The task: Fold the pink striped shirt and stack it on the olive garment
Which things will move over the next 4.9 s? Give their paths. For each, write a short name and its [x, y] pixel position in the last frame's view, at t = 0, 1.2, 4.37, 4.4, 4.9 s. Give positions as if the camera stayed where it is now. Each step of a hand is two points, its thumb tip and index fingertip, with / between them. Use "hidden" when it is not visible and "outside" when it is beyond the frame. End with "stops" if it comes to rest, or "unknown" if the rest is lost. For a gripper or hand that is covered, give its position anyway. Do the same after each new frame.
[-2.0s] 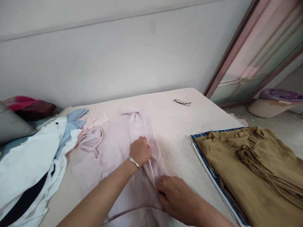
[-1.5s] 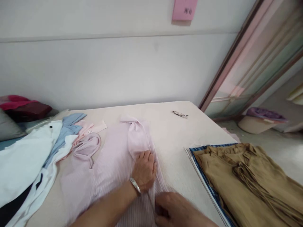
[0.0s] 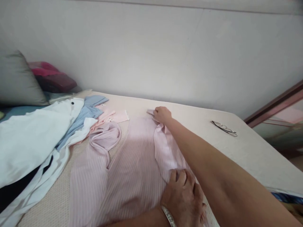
pink striped shirt: [137, 177] [141, 176] [152, 202] [153, 199] [159, 191]
left hand: [204, 205]/[200, 187] [208, 208]/[198, 191] outside outside outside
right hand: [155, 112]/[155, 114] [157, 122]/[161, 118] [124, 135]/[136, 132] [119, 134]/[132, 131] [144, 131]/[146, 132]

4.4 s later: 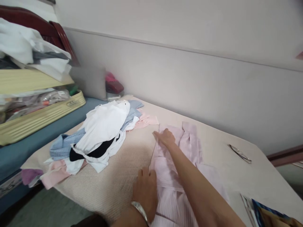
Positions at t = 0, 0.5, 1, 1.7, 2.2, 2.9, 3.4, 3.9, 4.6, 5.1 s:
pink striped shirt: [179, 173] [180, 173] [180, 176] [180, 178] [185, 178] [184, 174] [186, 177] [185, 177] [184, 177] [182, 178]
left hand: [147, 185]/[153, 179] [158, 196]/[161, 196] [156, 210]/[161, 201] [143, 179]/[147, 184] [156, 170]/[165, 160] [164, 162]/[166, 154] [165, 163]/[166, 154] [167, 168]/[165, 167] [161, 187]/[163, 186] [168, 206]/[165, 189]
right hand: [156, 132]/[164, 132] [172, 134]/[172, 136] [173, 132]/[176, 132] [178, 168]/[177, 158] [234, 193]/[236, 199] [242, 185]/[243, 194] outside unknown

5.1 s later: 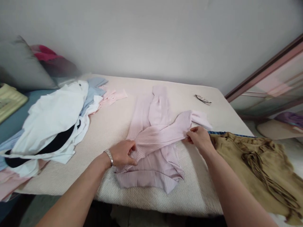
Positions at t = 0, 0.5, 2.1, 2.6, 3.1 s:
left hand: [136, 163]/[134, 152] [139, 167]/[136, 157] [136, 156]/[139, 150] stops
right hand: [185, 135]/[187, 132] [192, 109]/[194, 115] unknown

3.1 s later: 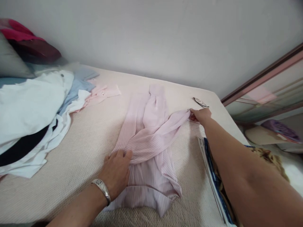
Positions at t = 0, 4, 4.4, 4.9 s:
pink striped shirt: [146, 143] [142, 140] [135, 146] [141, 141]
left hand: [125, 167]/[130, 158] [122, 176]/[126, 170] [107, 160]/[109, 164] [101, 166]/[104, 170]
right hand: [190, 110]/[193, 112] [139, 92]/[139, 92] [134, 137]/[132, 129] [120, 200]/[119, 201]

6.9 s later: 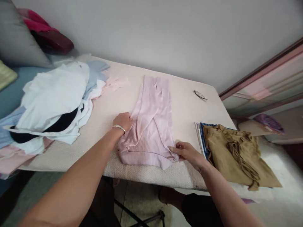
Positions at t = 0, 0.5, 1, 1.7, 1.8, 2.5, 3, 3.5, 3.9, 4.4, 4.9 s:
left hand: [131, 118]/[129, 120] [131, 118]/[129, 120] [132, 120]/[131, 122] [139, 92]/[137, 93] [137, 92]/[136, 92] [140, 88]/[138, 87] [144, 90]/[143, 90] [130, 125]/[129, 128] [133, 153]/[130, 152] [128, 153]/[130, 152] [130, 156]/[131, 158]
right hand: [169, 147]/[174, 151] [169, 143]/[172, 147] [174, 148]/[177, 145] [165, 149]/[163, 148] [165, 149]/[163, 148] [165, 147]/[163, 144] [163, 147]/[162, 144] [163, 148]/[163, 151] [140, 168]/[141, 155] [132, 168]/[133, 151] [132, 172]/[130, 159]

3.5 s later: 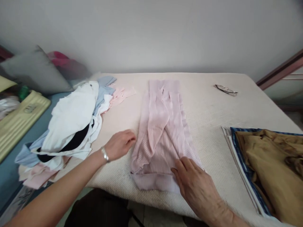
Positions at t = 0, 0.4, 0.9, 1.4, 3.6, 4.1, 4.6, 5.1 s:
left hand: [135, 139]/[135, 142] [140, 173]/[137, 171] [135, 172]/[137, 171] [138, 176]/[139, 178] [166, 106]/[164, 102] [157, 93]/[159, 93] [145, 93]/[154, 95] [142, 92]/[156, 91]
right hand: [176, 167]/[177, 170] [150, 193]/[149, 176] [142, 190]/[141, 169] [142, 195]/[139, 179] unknown

